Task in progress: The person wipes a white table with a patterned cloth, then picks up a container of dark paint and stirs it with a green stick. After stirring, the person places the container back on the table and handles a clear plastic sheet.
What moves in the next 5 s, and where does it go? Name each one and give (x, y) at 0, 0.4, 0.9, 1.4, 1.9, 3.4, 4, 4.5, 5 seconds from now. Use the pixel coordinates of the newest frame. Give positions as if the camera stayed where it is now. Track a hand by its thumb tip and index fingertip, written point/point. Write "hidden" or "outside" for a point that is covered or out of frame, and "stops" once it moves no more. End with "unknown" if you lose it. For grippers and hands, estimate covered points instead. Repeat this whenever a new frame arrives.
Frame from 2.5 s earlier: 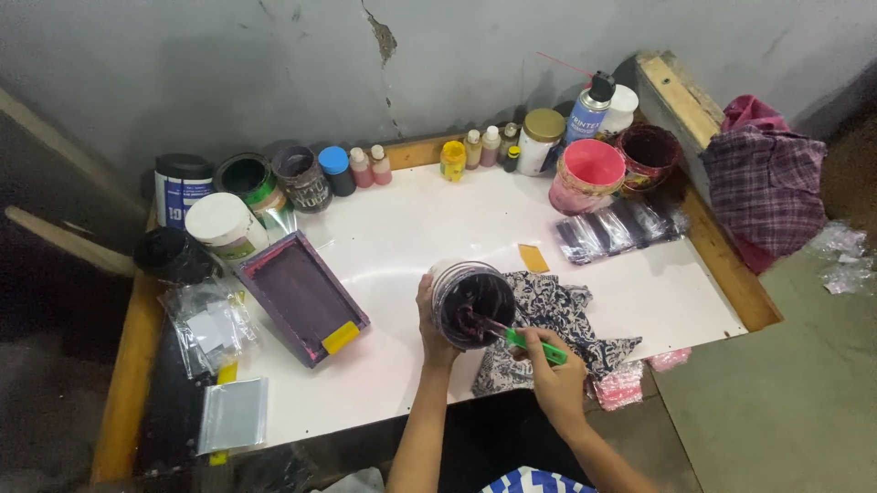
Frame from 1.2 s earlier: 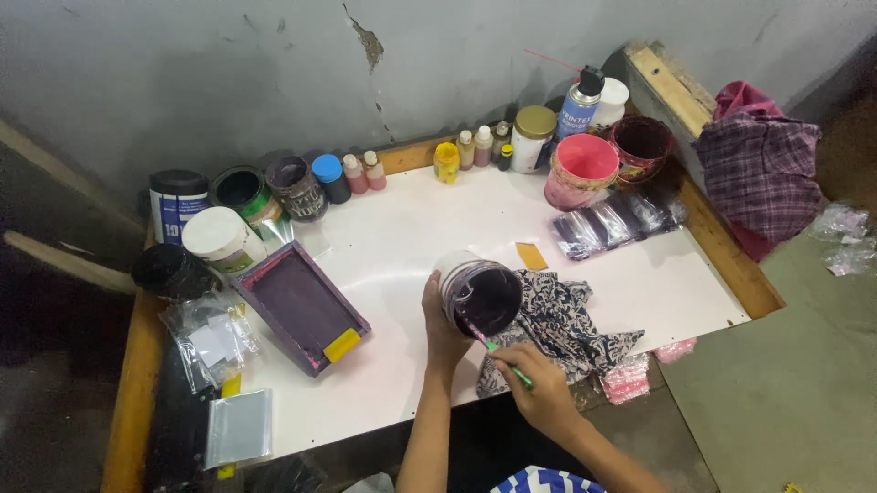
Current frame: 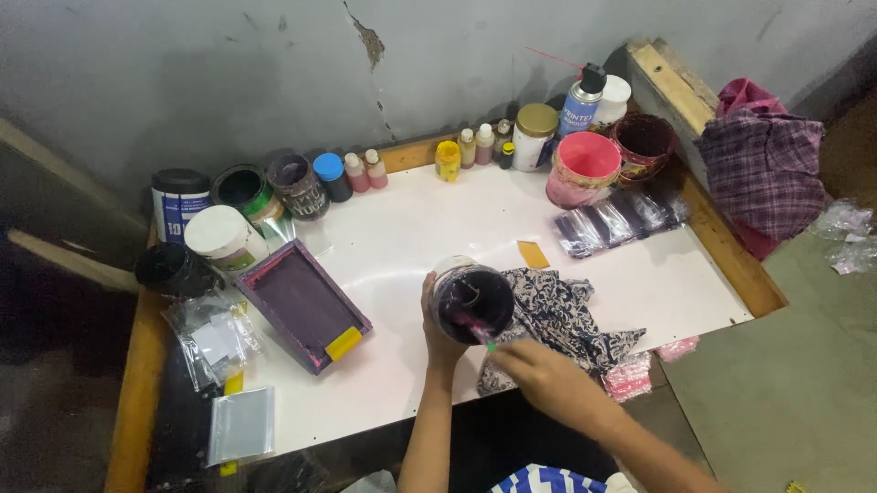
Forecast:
green-handled stirring spatula: (489, 342) (484, 330) (502, 316) (509, 315) (521, 327) (501, 341) (489, 334) (487, 338) (511, 315)
left hand: (479, 309)/(432, 283) (483, 314)/(436, 281) (482, 314)/(433, 284) (481, 313)/(436, 287) (484, 311)/(438, 287) (492, 321)/(440, 288) (488, 315)/(438, 287) stops
right hand: (517, 368)/(490, 355) (510, 357)/(478, 341) (546, 343)/(500, 326) (523, 339)/(510, 318) (518, 341)/(513, 317) (502, 355)/(495, 338) (498, 361)/(489, 342) (515, 362)/(487, 353) (537, 333)/(511, 330)

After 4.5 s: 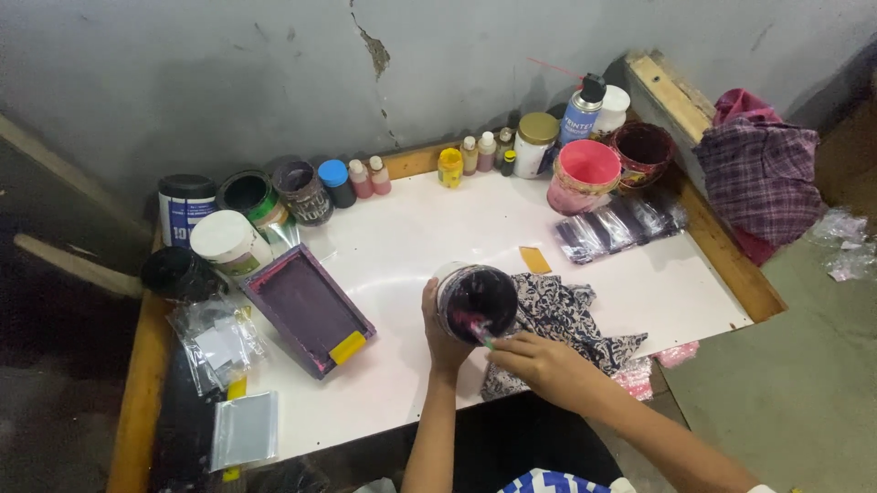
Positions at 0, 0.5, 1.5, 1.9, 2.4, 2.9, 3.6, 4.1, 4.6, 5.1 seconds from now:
green-handled stirring spatula: (489, 341) (514, 319) (497, 316) (503, 315) (504, 312) (517, 314) (519, 319) (511, 323) (517, 315) (522, 317)
left hand: (488, 320)/(434, 291) (488, 314)/(442, 291) (491, 324)/(436, 291) (491, 325)/(437, 288) (483, 313)/(449, 288) (495, 317)/(451, 288) (482, 315)/(431, 294) (485, 311)/(436, 291) (491, 321)/(446, 290) (491, 318)/(453, 290)
right hand: (517, 365)/(490, 356) (539, 336)/(513, 333) (506, 339)/(499, 322) (514, 343)/(502, 322) (526, 341)/(503, 329) (528, 337)/(516, 328) (526, 328)/(518, 322) (516, 324)/(508, 324) (535, 327)/(522, 327) (535, 317)/(525, 314)

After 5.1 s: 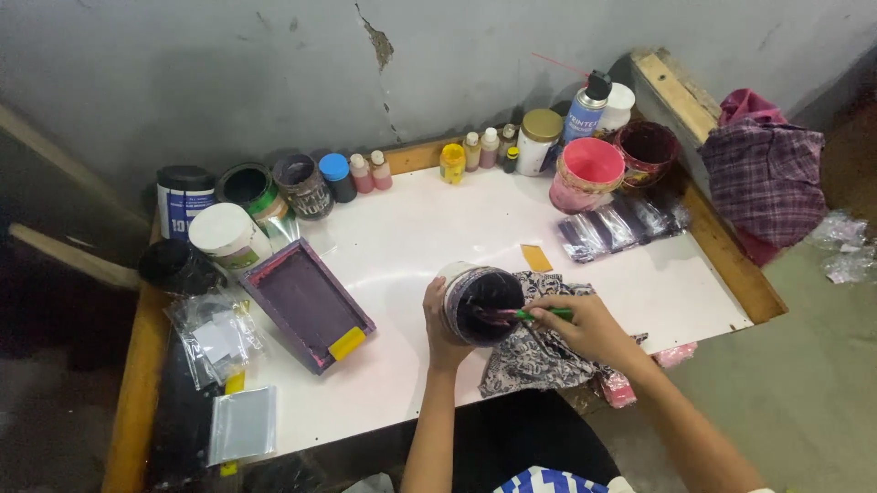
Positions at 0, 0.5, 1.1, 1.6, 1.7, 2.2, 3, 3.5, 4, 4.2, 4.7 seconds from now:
white container of dark paint: (482, 303) (489, 308) (480, 291) (469, 297) (467, 300) (476, 308) (470, 305) (464, 301) (461, 298) (465, 296) (484, 307)
green-handled stirring spatula: (522, 315) (537, 316) (507, 320) (500, 345) (499, 346) (529, 325) (511, 341) (498, 340) (516, 325) (530, 305) (514, 287)
left hand: (491, 316)/(453, 287) (495, 320)/(458, 286) (496, 320)/(449, 281) (485, 322)/(432, 283) (480, 318)/(423, 283) (483, 329)/(436, 295) (476, 320)/(430, 295) (475, 340)/(430, 295) (473, 305)/(435, 288) (479, 308)/(435, 289) (503, 330)/(453, 290)
right hand: (536, 315)/(525, 312) (551, 313)/(540, 310) (525, 326)/(514, 316) (514, 356)/(503, 343) (513, 360)/(505, 345) (533, 344)/(525, 321) (524, 348)/(513, 337) (521, 345)/(509, 338) (533, 333)/(530, 320) (551, 302)/(538, 299) (527, 276)/(513, 273)

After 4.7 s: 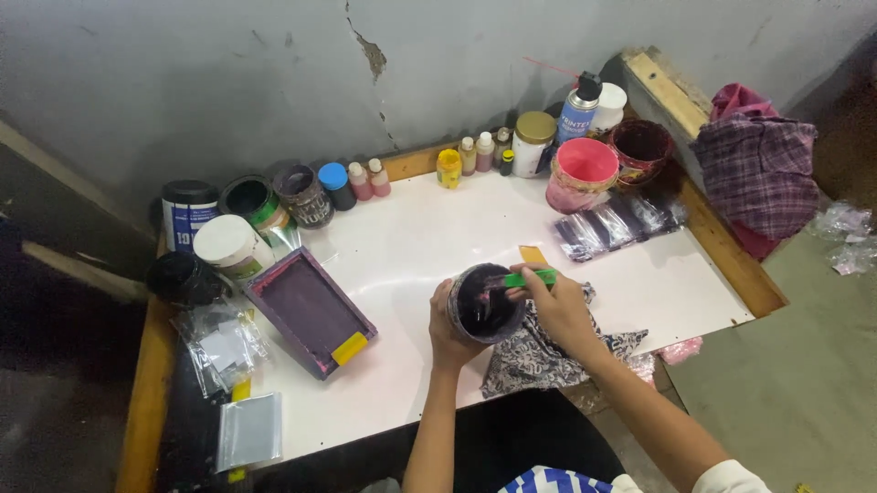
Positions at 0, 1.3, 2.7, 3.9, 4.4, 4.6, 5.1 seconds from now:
white container of dark paint: (485, 303) (480, 304) (469, 293) stops
green-handled stirring spatula: (513, 281) (487, 329) (502, 314) (494, 311) (501, 303) (499, 311) (504, 313)
left hand: (504, 325)/(454, 286) (494, 319)/(450, 286) (489, 315)/(429, 284) (486, 311)/(439, 281) (493, 318)/(436, 280) (494, 315)/(432, 278) (490, 311)/(435, 277)
right hand: (525, 270)/(511, 268) (510, 358)/(487, 350) (515, 334)/(498, 317) (530, 324)/(493, 327) (544, 323)/(503, 317) (527, 329)/(498, 330) (524, 332)/(503, 324)

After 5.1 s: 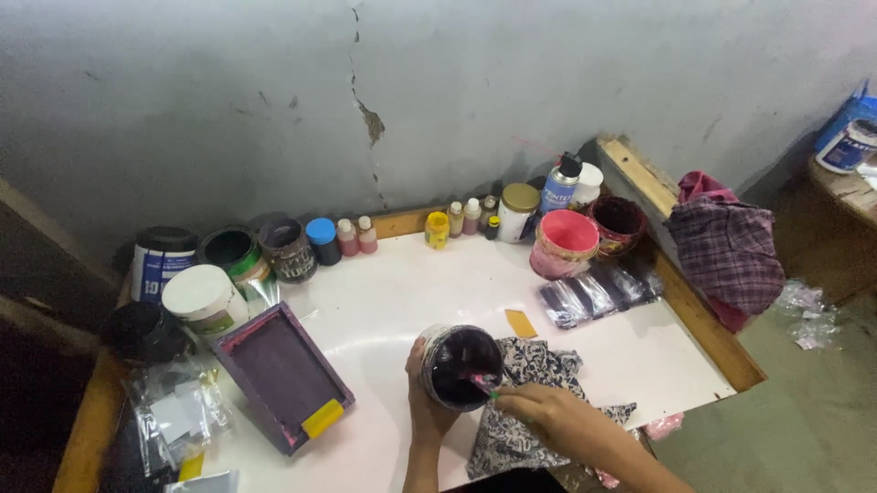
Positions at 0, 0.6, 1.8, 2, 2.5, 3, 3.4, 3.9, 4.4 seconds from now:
white container of dark paint: (460, 366) (475, 375) (448, 357) (448, 355) (440, 352) stops
green-handled stirring spatula: (493, 393) (513, 401) (491, 378) (495, 380) (497, 381) (507, 374) stops
left hand: (476, 388)/(420, 349) (479, 397)/(439, 355) (469, 370)/(409, 351) (469, 370)/(411, 350) (466, 371)/(405, 345) stops
right hand: (515, 415)/(493, 405) (514, 413)/(500, 403) (524, 389)/(507, 381) (528, 391)/(512, 382) (535, 393)/(519, 384) (542, 395)/(526, 380) (540, 394)/(525, 378) (541, 398)/(526, 380) (546, 399)/(529, 382)

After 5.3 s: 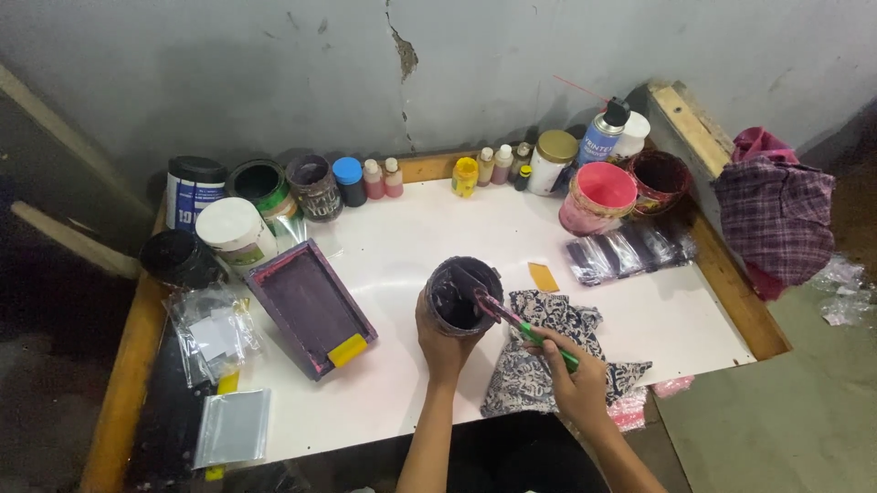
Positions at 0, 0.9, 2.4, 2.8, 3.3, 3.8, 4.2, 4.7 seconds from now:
white container of dark paint: (463, 296) (474, 305) (489, 315) (486, 311) (491, 310) (453, 269) (432, 210) (427, 183)
green-handled stirring spatula: (525, 329) (522, 331) (509, 343) (520, 335) (528, 325) (496, 251) (471, 183) (463, 160)
left hand: (490, 318)/(432, 287) (489, 326)/(432, 289) (499, 332)/(453, 295) (496, 333)/(446, 294) (505, 340)/(448, 290) (480, 295)/(421, 268) (452, 232)/(396, 226) (475, 282)/(459, 269)
right hand: (544, 348)/(536, 329) (541, 354)/(535, 334) (545, 372)/(508, 360) (537, 369)/(519, 347) (538, 332)/(528, 321) (521, 340)/(536, 314) (521, 343)/(536, 313) (520, 330)/(526, 305)

